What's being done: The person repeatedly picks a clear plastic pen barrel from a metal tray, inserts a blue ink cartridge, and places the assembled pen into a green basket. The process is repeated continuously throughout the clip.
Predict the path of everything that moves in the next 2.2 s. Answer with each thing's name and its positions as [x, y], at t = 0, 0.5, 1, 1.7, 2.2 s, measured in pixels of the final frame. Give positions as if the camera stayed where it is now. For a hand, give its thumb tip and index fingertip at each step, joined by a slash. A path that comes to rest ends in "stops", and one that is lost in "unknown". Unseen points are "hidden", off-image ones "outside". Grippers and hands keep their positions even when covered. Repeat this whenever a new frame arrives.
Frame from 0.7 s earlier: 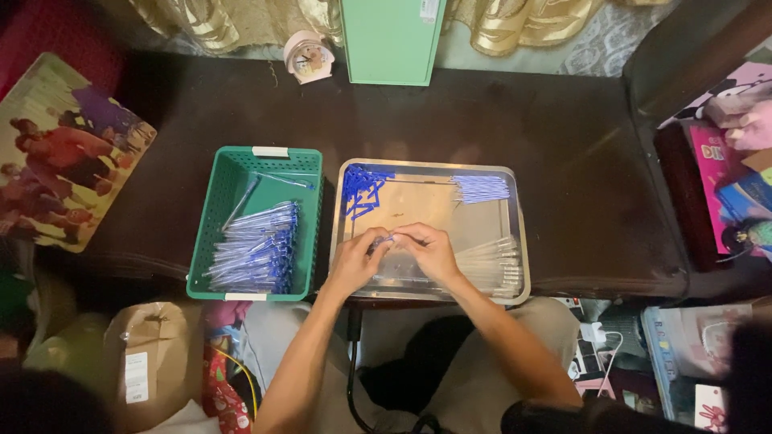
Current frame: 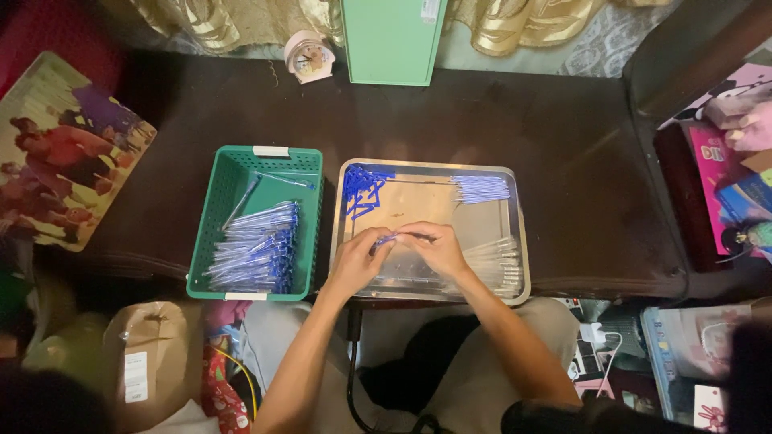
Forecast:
clear pen with blue cap: [396, 237] [245, 224] hidden hidden hidden
left hand: [391, 244]/[393, 237] [268, 233]/[274, 226] [271, 239]/[275, 237] [253, 256]/[253, 241] [285, 229]/[284, 218]
right hand: [398, 238]/[397, 230] [428, 213]/[419, 216] [434, 209]/[422, 217] [438, 209]/[428, 217] [448, 207]/[447, 201]

